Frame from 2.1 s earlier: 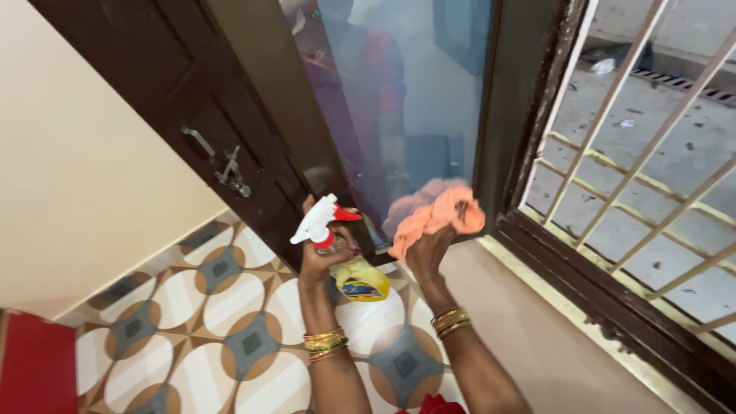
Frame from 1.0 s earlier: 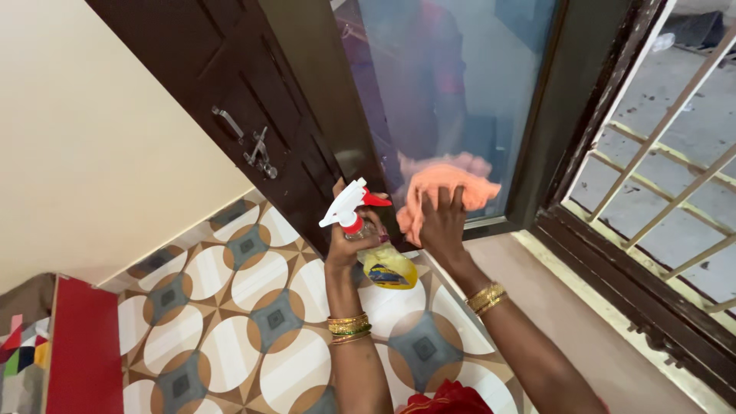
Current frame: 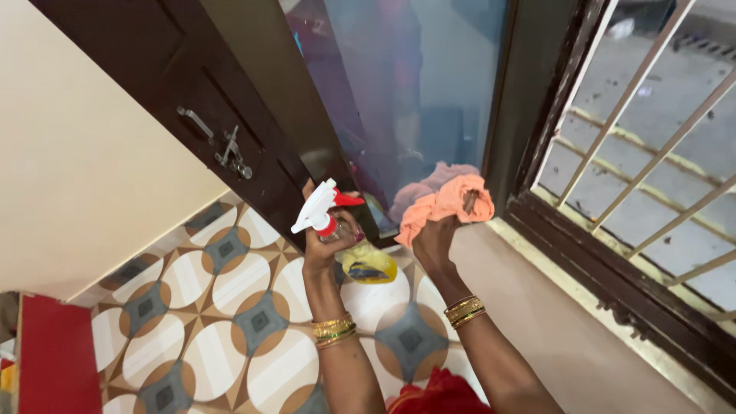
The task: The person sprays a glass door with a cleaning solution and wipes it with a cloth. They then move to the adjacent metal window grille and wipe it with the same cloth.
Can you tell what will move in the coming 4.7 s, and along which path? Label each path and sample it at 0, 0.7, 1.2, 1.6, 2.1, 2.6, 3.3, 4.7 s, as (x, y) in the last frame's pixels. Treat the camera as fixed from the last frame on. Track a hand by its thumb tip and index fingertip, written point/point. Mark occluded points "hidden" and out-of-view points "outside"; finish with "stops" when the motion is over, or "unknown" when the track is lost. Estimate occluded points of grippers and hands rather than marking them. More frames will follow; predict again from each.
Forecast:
yellow spray bottle with white and red trigger: (347, 240) (348, 239) (351, 240) (349, 241) (346, 236) (348, 245) (355, 249) (365, 244)
orange cloth: (447, 205) (456, 185) (445, 186) (418, 143) (440, 216) (456, 99) (450, 218) (468, 205)
dark-framed hinged glass panel: (400, 113) (400, 113) (400, 113) (400, 113) (400, 113) (400, 113) (400, 113) (392, 95)
left hand: (358, 237)/(330, 184) (360, 236)/(314, 173) (361, 238)/(322, 176) (360, 239)/(350, 197) (357, 234)/(344, 187) (367, 234)/(324, 183) (371, 240)/(336, 190) (382, 239)/(346, 186)
right hand: (407, 205)/(433, 181) (416, 186)/(443, 162) (405, 192)/(432, 164) (367, 159)/(395, 123) (412, 224)/(434, 198) (412, 132)/(440, 93) (422, 225)/(439, 200) (441, 209)/(461, 193)

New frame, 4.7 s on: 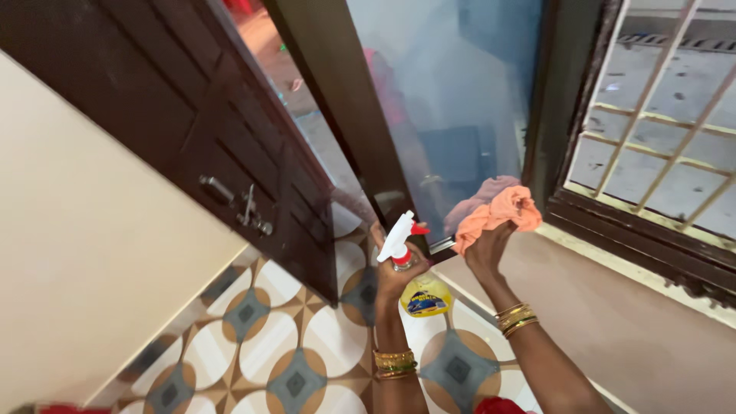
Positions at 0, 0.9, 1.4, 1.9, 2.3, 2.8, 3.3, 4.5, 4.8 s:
yellow spray bottle with white and red trigger: (413, 271) (467, 256) (484, 236) (484, 245) (485, 246) (481, 249) (461, 252) (425, 246) (418, 244)
orange cloth: (499, 215) (567, 86) (534, 204) (534, 196) (536, 163) (511, 216) (521, 185) (515, 177) (512, 132)
dark-framed hinged glass panel: (449, 121) (458, 107) (443, 117) (436, 124) (438, 115) (413, 110) (434, 114) (482, 120) (488, 122)
left hand: (428, 263)/(381, 218) (478, 245)/(464, 211) (498, 230)/(479, 199) (495, 233)/(479, 206) (495, 234)/(478, 206) (492, 236)/(471, 211) (477, 238)/(459, 208) (435, 233)/(427, 203) (431, 237)/(417, 201)
right hand: (473, 224)/(489, 205) (519, 107)/(554, 67) (498, 217)/(507, 195) (500, 208)/(504, 198) (490, 179)/(510, 150) (484, 236)/(493, 210) (482, 197)/(505, 165) (482, 180)/(510, 152) (469, 147)/(496, 115)

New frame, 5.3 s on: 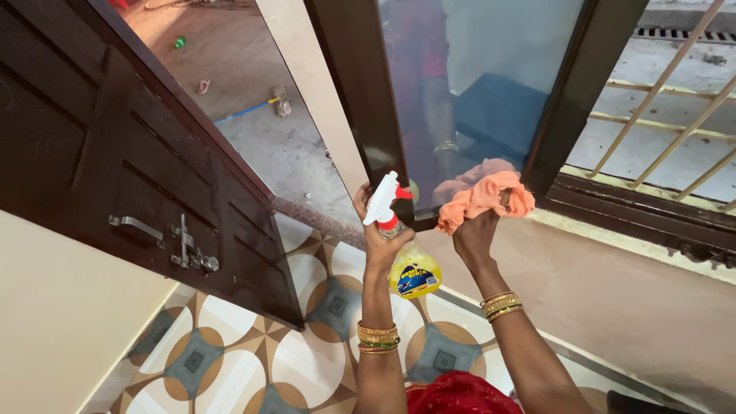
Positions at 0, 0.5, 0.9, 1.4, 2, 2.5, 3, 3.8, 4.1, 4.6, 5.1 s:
yellow spray bottle with white and red trigger: (401, 241) (396, 258) (399, 261) (401, 279) (391, 276) (395, 269) (394, 277) (404, 289) (404, 287) (406, 287) (409, 293)
orange cloth: (486, 199) (431, 107) (428, 198) (405, 141) (417, 222) (450, 209) (423, 184) (446, 138) (451, 170) (461, 218) (480, 110)
dark-framed hinged glass panel: (471, 103) (489, 100) (487, 111) (490, 136) (477, 128) (462, 118) (442, 107) (429, 151) (423, 143) (409, 137) (407, 138)
left hand: (410, 232)/(370, 185) (402, 258)/(382, 201) (401, 259)/(385, 216) (401, 282)/(388, 225) (390, 281)/(383, 230) (406, 264)/(374, 206) (403, 274)/(366, 232) (413, 282)/(360, 239) (413, 284)/(361, 239) (412, 283)/(359, 240) (417, 286)/(360, 249)
right hand: (450, 211)/(466, 193) (414, 142)/(389, 113) (419, 225)/(409, 214) (391, 178)/(380, 167) (392, 250)/(384, 232) (425, 230)/(432, 202) (393, 212)/(387, 184) (422, 170)/(413, 130) (399, 209)/(433, 157) (431, 241)/(453, 204) (442, 147)/(482, 74)

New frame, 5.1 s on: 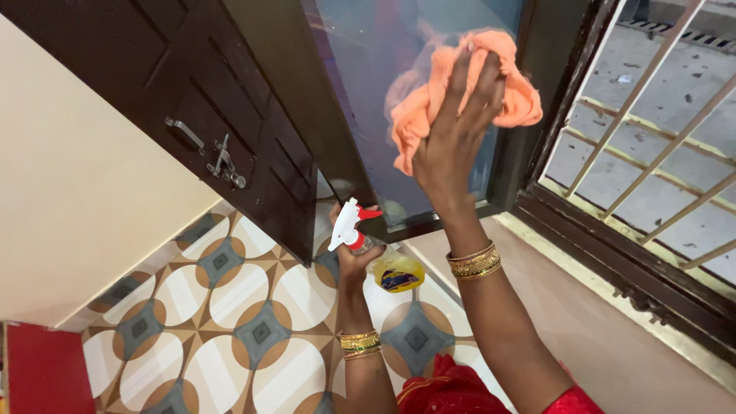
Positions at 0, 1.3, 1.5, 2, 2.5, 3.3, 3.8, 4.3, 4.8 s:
yellow spray bottle with white and red trigger: (376, 253) (378, 253) (375, 255) (371, 234) (364, 231) (362, 238) (369, 232) (367, 230) (370, 226)
orange cloth: (466, 98) (467, 137) (453, 196) (425, 103) (430, 204) (399, 190) (446, 169) (453, 171) (457, 182)
dark-framed hinged glass panel: (414, 113) (417, 108) (413, 106) (391, 108) (391, 112) (394, 112) (401, 114) (410, 120) (387, 104)
left hand: (383, 250)/(346, 203) (387, 249)/(346, 200) (385, 245)/(357, 205) (380, 229)/(355, 202) (378, 226)/(342, 191) (361, 241)/(342, 196) (381, 230)/(321, 178) (380, 225)/(319, 174) (381, 220)/(338, 184)
right hand: (427, 127)/(467, 62) (429, 158)/(467, 121) (423, 208)/(454, 182) (407, 142)/(392, 96) (410, 219)/(398, 196) (383, 212)/(365, 190) (428, 183)/(409, 165) (425, 195)/(419, 162) (442, 205)/(433, 173)

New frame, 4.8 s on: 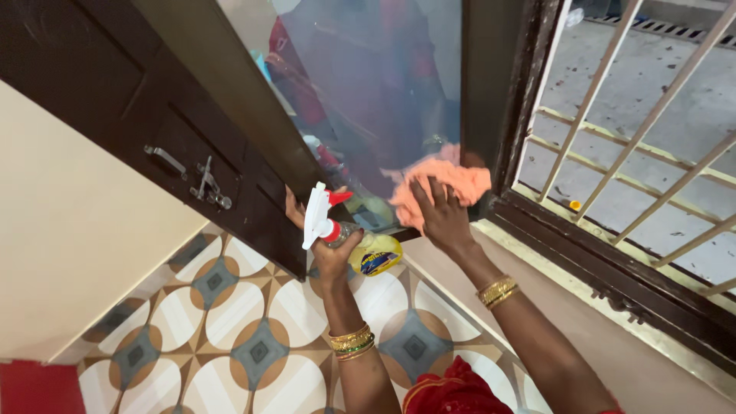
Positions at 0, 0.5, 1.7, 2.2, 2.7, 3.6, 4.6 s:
yellow spray bottle with white and red trigger: (352, 237) (358, 240) (354, 250) (351, 250) (353, 249) (350, 252) (348, 245)
orange cloth: (438, 187) (446, 152) (400, 162) (407, 212) (370, 119) (426, 183) (430, 221)
dark-framed hinged glass panel: (361, 115) (380, 104) (408, 119) (398, 126) (392, 105) (404, 105) (388, 96)
left hand: (362, 231)/(318, 197) (366, 233)/(324, 199) (365, 252)/(339, 211) (365, 248)/(321, 197) (364, 249)/(337, 207) (363, 248)/(333, 206) (359, 245)/(343, 206)
right hand: (425, 211)/(413, 180) (396, 180)/(418, 134) (379, 190)/(356, 161) (402, 232)/(376, 217) (366, 162)/(333, 123) (399, 215)/(388, 182) (418, 242)/(418, 211)

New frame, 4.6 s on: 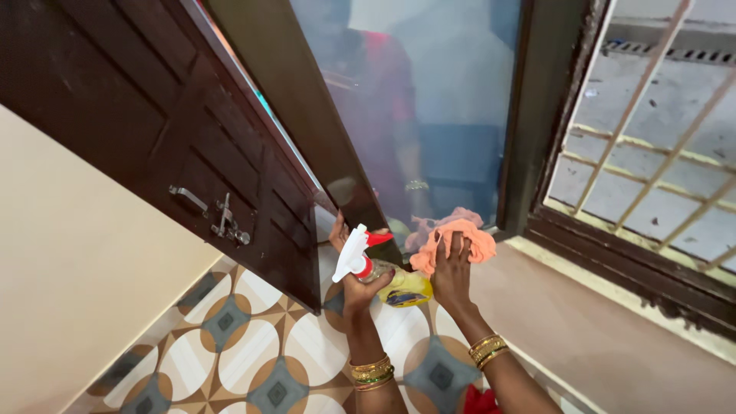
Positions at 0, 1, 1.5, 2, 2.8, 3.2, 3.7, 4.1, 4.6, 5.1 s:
yellow spray bottle with white and red trigger: (381, 275) (383, 260) (419, 264) (436, 266) (387, 278) (387, 275) (395, 278) (386, 279) (384, 280) (410, 284)
orange cloth: (453, 245) (478, 190) (520, 185) (510, 205) (459, 172) (467, 234) (473, 199) (471, 204) (473, 224) (490, 245)
dark-framed hinged glass panel: (412, 127) (411, 163) (402, 146) (364, 152) (404, 142) (419, 118) (416, 147) (418, 133) (422, 137) (403, 145)
left hand: (392, 274)/(372, 236) (392, 252)/(373, 234) (429, 257)/(412, 223) (443, 255)/(421, 228) (394, 263)/(333, 233) (398, 263)/(344, 227) (407, 273)/(364, 234) (398, 271)/(343, 233) (398, 270)/(344, 230) (424, 273)/(402, 253)
right hand: (441, 267)/(440, 236) (439, 214)/(465, 175) (467, 204)/(502, 171) (466, 221)/(493, 194) (441, 201)/(438, 165) (430, 246)/(439, 228) (439, 209)/(466, 173) (423, 226)/(432, 210) (440, 237)/(457, 210) (491, 262)/(497, 225)

